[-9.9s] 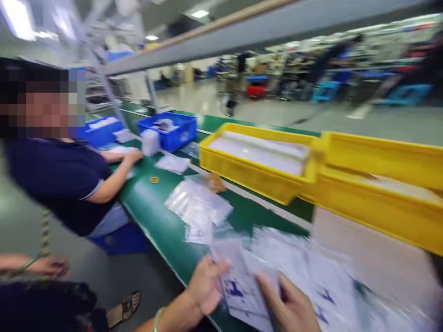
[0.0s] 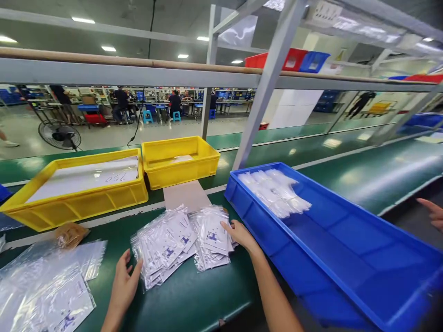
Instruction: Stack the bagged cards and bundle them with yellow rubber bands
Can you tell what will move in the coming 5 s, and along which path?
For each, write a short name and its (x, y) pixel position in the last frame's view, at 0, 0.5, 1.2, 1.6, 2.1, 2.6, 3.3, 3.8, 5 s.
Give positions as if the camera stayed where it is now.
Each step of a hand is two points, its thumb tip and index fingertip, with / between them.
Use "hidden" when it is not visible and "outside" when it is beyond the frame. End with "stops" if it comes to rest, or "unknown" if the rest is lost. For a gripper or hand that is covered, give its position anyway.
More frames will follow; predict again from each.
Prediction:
stack of bagged cards: (181, 240) (176, 237) (169, 238) (166, 246) (166, 245) (165, 245) (168, 244) (166, 243) (161, 245)
left hand: (140, 259)/(130, 251) (157, 250)/(145, 240) (155, 251)/(147, 242) (159, 251)/(149, 241) (152, 256)/(144, 249) (148, 252)/(136, 246) (154, 243)/(138, 236) (154, 243)/(139, 236) (146, 228)/(134, 227)
right hand: (222, 224)/(226, 224) (206, 231)/(210, 228) (190, 235)/(197, 229) (182, 241)/(189, 234) (180, 251)/(189, 246) (176, 258)/(185, 254) (206, 238)/(213, 235) (203, 237)/(207, 239) (194, 236)/(200, 232)

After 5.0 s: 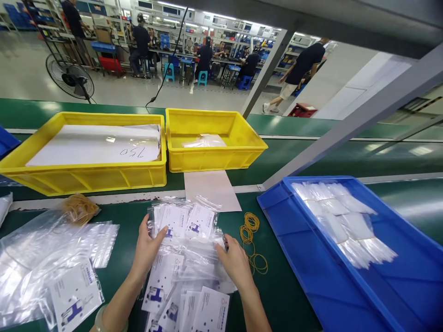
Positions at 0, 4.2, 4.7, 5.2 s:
stack of bagged cards: (186, 263) (189, 217) (188, 242) (189, 238)
right hand: (218, 243)/(222, 235) (221, 235)/(221, 219) (195, 243)/(193, 233) (186, 245)/(196, 210)

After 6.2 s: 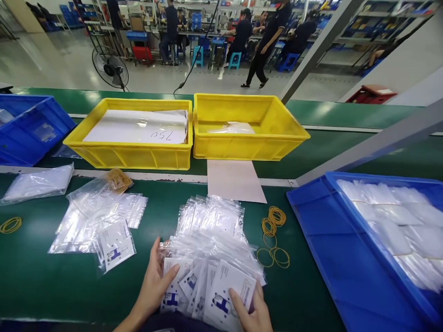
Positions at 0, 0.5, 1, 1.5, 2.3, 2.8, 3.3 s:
stack of bagged cards: (208, 277) (207, 274) (204, 275) (221, 236) (193, 249) (199, 255) (200, 267)
left hand: (173, 260)/(158, 237) (187, 279)/(172, 244) (188, 309)/(173, 254) (222, 234)/(205, 211) (189, 251)/(186, 228) (191, 306)/(188, 251) (179, 315)/(160, 220)
right hand: (233, 288)/(234, 281) (218, 281)/(224, 268) (208, 304)/(212, 282) unknown

